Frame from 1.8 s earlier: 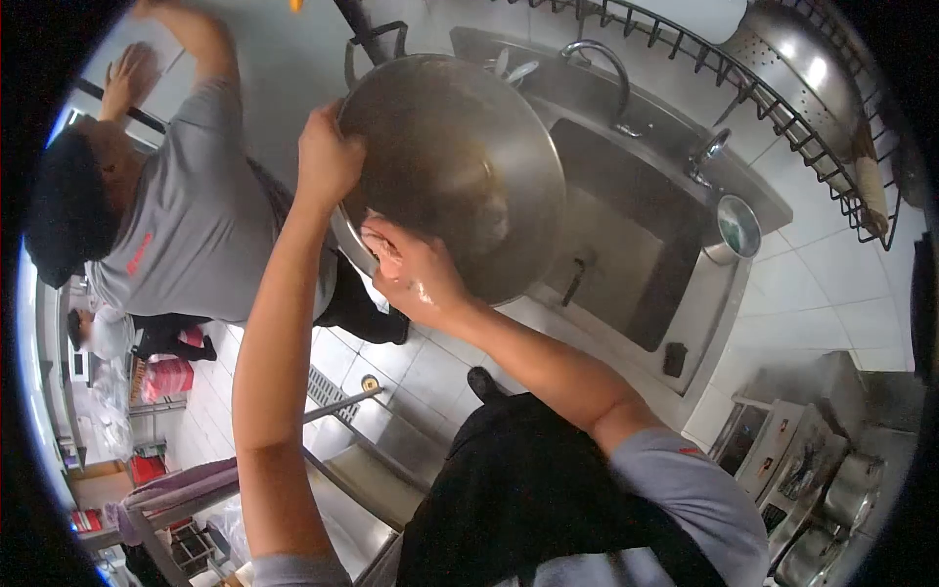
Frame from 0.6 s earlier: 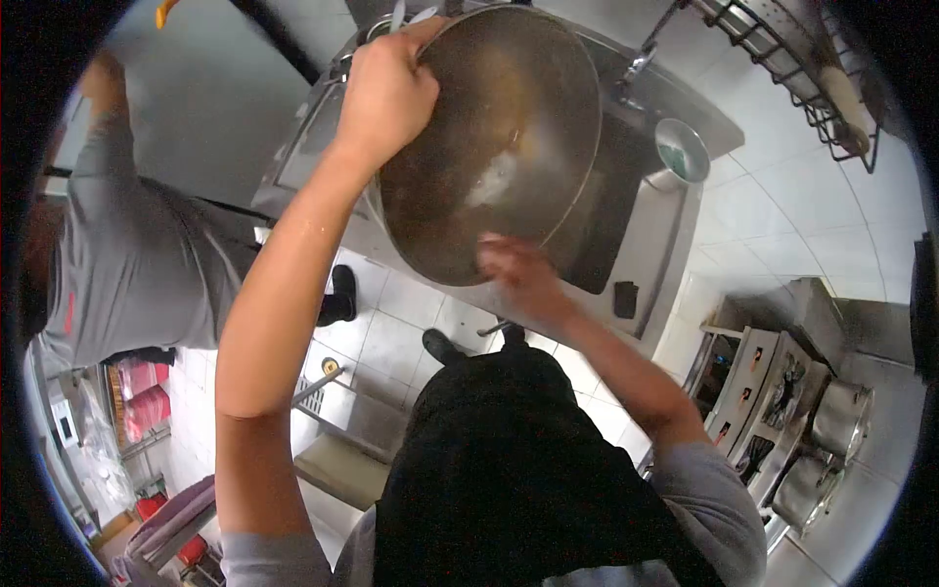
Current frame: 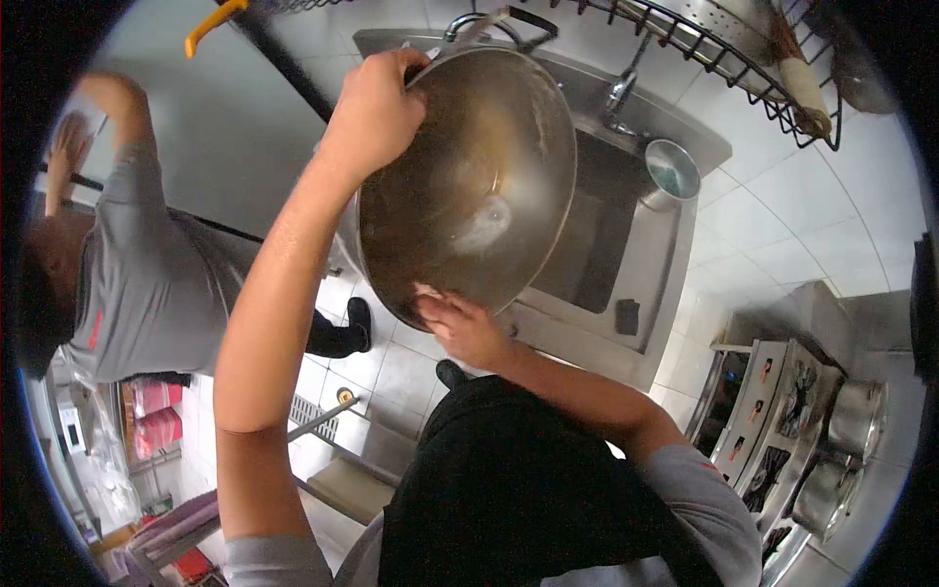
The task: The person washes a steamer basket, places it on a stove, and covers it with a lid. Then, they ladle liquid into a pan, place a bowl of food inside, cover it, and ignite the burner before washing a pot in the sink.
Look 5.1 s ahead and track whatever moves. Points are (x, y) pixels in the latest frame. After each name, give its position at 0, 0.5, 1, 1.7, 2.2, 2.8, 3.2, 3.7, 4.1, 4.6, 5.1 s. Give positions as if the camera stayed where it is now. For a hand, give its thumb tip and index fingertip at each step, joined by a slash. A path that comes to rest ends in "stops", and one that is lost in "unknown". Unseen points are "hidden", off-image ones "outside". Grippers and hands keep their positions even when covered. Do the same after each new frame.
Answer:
large stainless steel pot: (464, 183) (443, 192) (464, 180) (480, 167) (480, 166) (488, 173) (495, 171) (488, 175) (511, 172) (478, 174) (468, 195)
pink sponge with steel wool scrubber: (428, 296) (445, 280) (472, 258) (439, 263) (425, 226) (424, 260) (437, 282) (422, 286) (440, 281) (409, 260) (465, 277)
left hand: (409, 92)/(421, 61) (390, 140)/(400, 118) (421, 132)/(444, 90) (492, 152)/(449, 116) (399, 282)/(416, 307) (403, 265)/(414, 300) (400, 266)/(402, 302) (376, 263)/(382, 304) (414, 213)/(414, 264) (433, 183)/(377, 109) (392, 225)/(404, 143)
right hand: (437, 329)/(421, 311) (443, 292)/(432, 279) (449, 288)/(439, 280) (409, 267)/(409, 243) (409, 241)/(415, 206) (413, 274)/(405, 243) (415, 256)/(402, 243) (402, 269)/(389, 253) (426, 281)/(421, 255) (391, 282)/(401, 231) (464, 289)/(460, 282)

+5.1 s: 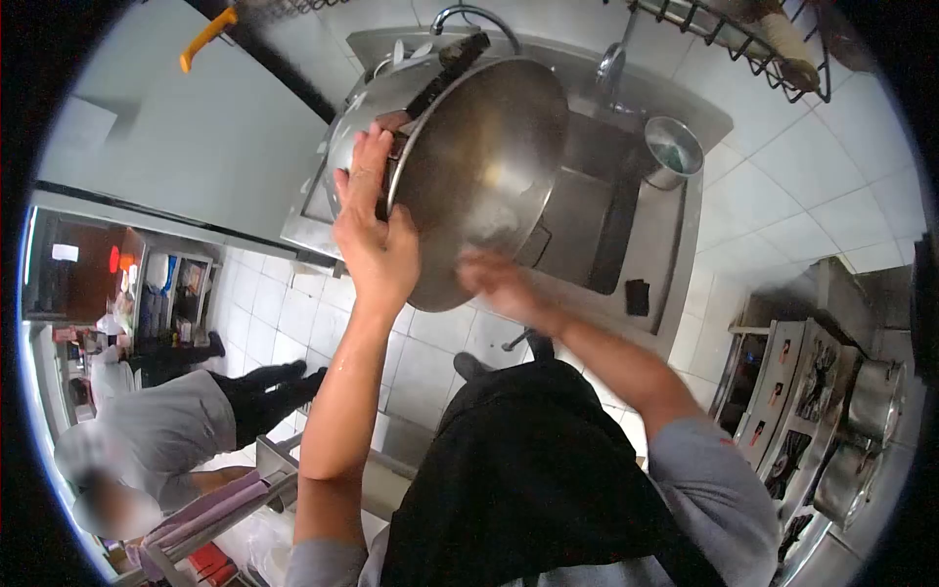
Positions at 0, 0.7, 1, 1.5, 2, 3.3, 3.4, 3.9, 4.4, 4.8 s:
large stainless steel pot: (455, 176) (451, 171) (452, 169) (448, 176) (431, 161) (464, 153) (457, 158) (510, 219) (558, 201) (541, 202)
pink sponge with steel wool scrubber: (469, 264) (455, 271) (413, 289) (417, 283) (416, 281) (443, 248) (461, 251) (502, 187) (534, 139) (554, 110)
left hand: (384, 211)/(388, 131) (362, 201)/(361, 132) (364, 206)/(365, 140) (367, 235)/(361, 157) (374, 201)/(344, 135) (396, 71)/(395, 35) (370, 88)/(367, 59) (439, 129)/(422, 125) (507, 145)/(491, 160) (491, 151)/(475, 169)
right hand: (469, 275)/(465, 269) (464, 294)/(450, 281) (413, 308)/(406, 278) (396, 257)/(382, 248) (393, 306)/(384, 264) (442, 283)/(435, 231) (463, 288)/(451, 234) (554, 200)/(538, 180) (558, 163)/(545, 147) (547, 110)/(547, 101)

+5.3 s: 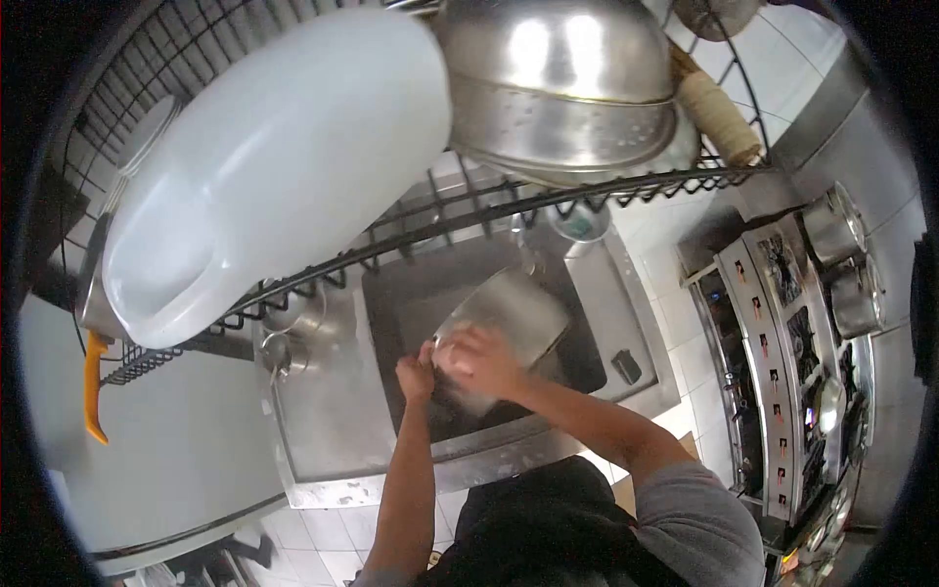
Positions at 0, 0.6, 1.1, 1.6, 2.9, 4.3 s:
pink sponge with steel wool scrubber: (452, 354) (504, 293) (544, 270) (561, 288) (538, 293) (558, 328)
left hand: (426, 341)/(421, 361) (433, 346)/(426, 365) (434, 351)/(431, 371) (470, 309)/(461, 318) (441, 336)/(439, 347) (498, 270)/(493, 273)
right hand: (452, 367)/(447, 353) (494, 308)/(500, 291) (537, 276)/(546, 269) (550, 292)/(558, 287) (529, 301)/(532, 294) (541, 344)/(552, 324)

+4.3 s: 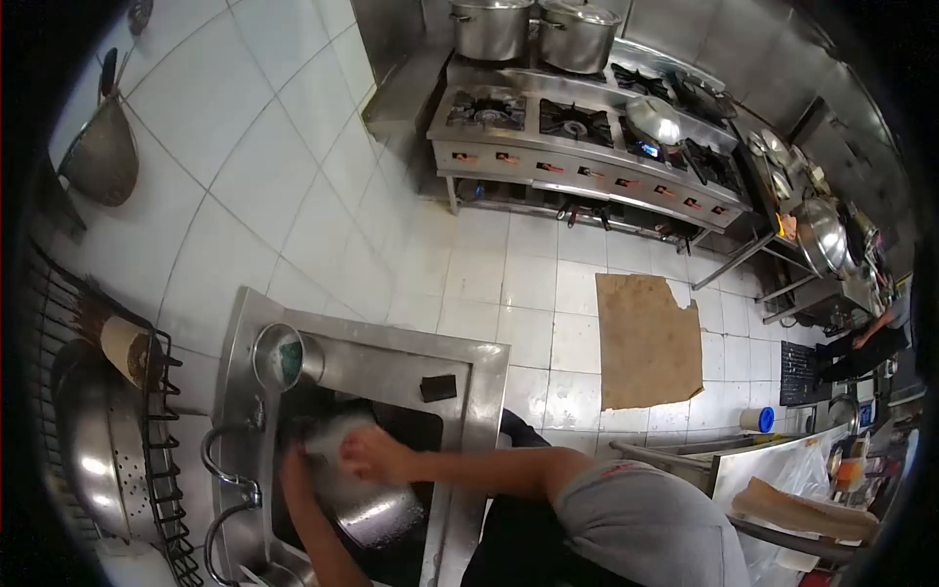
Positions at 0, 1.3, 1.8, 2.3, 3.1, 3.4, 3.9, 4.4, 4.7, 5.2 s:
large stainless steel pot: (367, 484) (344, 509) (349, 523) (351, 523) (357, 524) (349, 521) (340, 524) (349, 531) (339, 525) (344, 522)
pink sponge with steel wool scrubber: (352, 452) (295, 484) (300, 472) (280, 496) (316, 504) (362, 532) (329, 556) (283, 523) (323, 556) (302, 498)
left hand: (300, 450)/(305, 450) (348, 555)/(334, 538) (380, 578)/(363, 568) (396, 583)/(375, 568) (395, 583)/(378, 570) (397, 582)/(379, 570) stops
right hand: (358, 474)/(344, 458) (309, 499)/(295, 490) (309, 491)/(309, 483) (291, 503)/(285, 494) (328, 519)/(325, 511) (378, 538)/(369, 535) (337, 562)/(335, 563) (289, 529)/(290, 530) (324, 559)/(324, 559) (309, 507)/(310, 503)

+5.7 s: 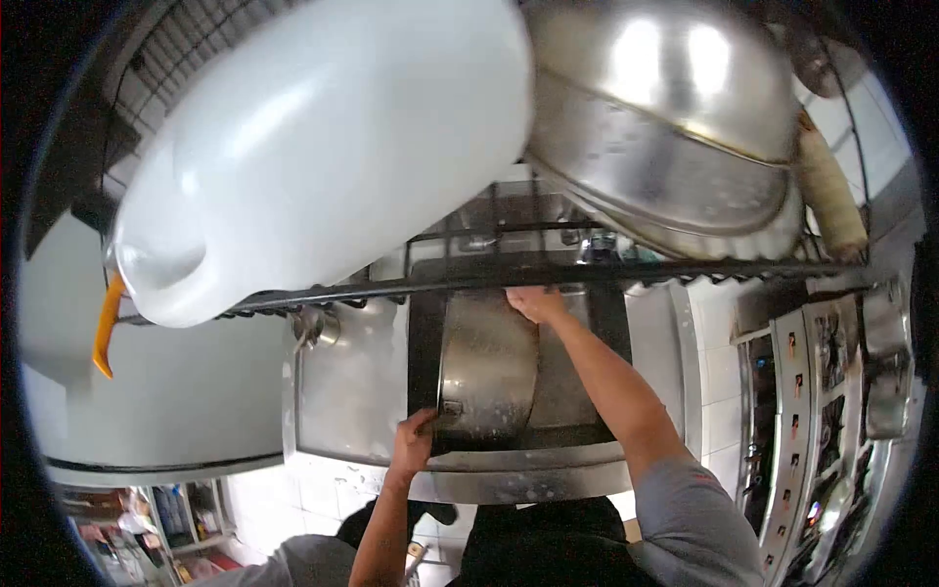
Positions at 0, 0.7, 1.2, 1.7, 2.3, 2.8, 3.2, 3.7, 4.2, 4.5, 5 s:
large stainless steel pot: (487, 367) (510, 356) (549, 371) (551, 374) (547, 381) (555, 366) (552, 363) (545, 369) stops
pink sponge with steel wool scrubber: (518, 296) (563, 401) (631, 380) (576, 298) (558, 344) (581, 377) (585, 365) (603, 310) (580, 331) (582, 292) (583, 309)
left hand: (426, 431)/(435, 412) (510, 274)/(498, 278) (527, 335)/(505, 349) (509, 344)/(499, 356) (506, 343)/(496, 355) (508, 342)/(497, 351) (505, 332)/(495, 344) (504, 333)/(494, 347) (502, 333)/(492, 350) stops
right hand: (505, 297)/(508, 293) (583, 376)/(571, 375) (640, 361)/(622, 369) (568, 317)/(566, 301) (543, 338)/(543, 330) (566, 389)/(575, 374) (578, 385)/(581, 373) (595, 320)/(596, 318) (566, 307)/(570, 302) (567, 300)/(567, 292) (576, 293)/(582, 288)

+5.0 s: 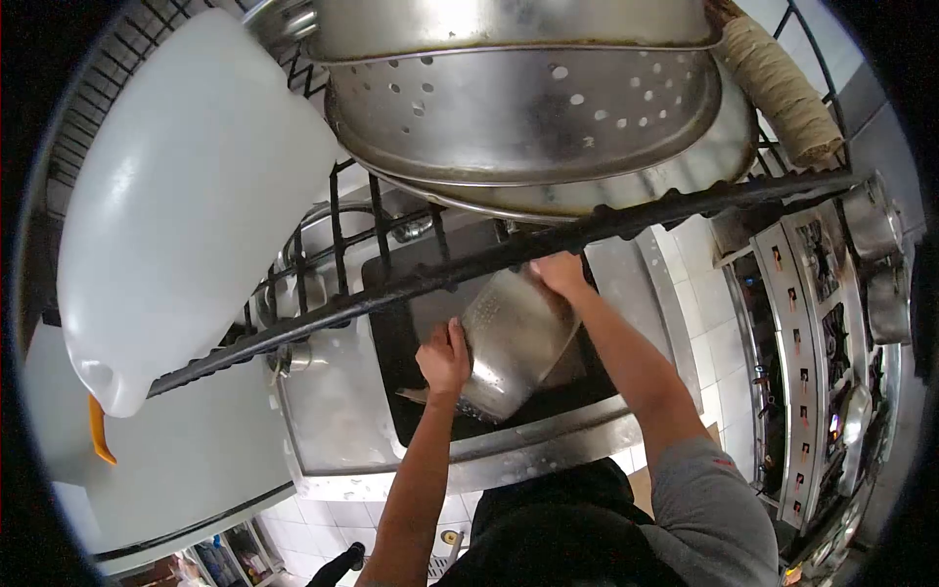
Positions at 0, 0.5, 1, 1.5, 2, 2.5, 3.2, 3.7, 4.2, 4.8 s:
large stainless steel pot: (511, 343) (536, 334) (527, 326) (523, 344) (541, 344) (543, 342) (482, 335) (478, 341) stops
pink sponge with steel wool scrubber: (541, 270) (533, 336) (539, 332) (621, 347) (615, 350) (612, 345) (453, 319) (492, 279) (507, 317) (519, 304)
left hand: (454, 320)/(451, 335) (577, 214)/(559, 186) (517, 256)/(507, 252) (520, 270)/(513, 269) (527, 261)/(508, 273) (463, 365)/(453, 381) (429, 361)/(438, 373) stops
right hand: (530, 255)/(537, 249) (507, 381)/(506, 360) (514, 371)/(513, 353) (636, 324)/(623, 320) (634, 315)/(619, 314) (631, 308)/(613, 304) (448, 344)/(446, 331) (475, 300)/(475, 286) (499, 337)/(502, 323) (504, 328)/(507, 311)

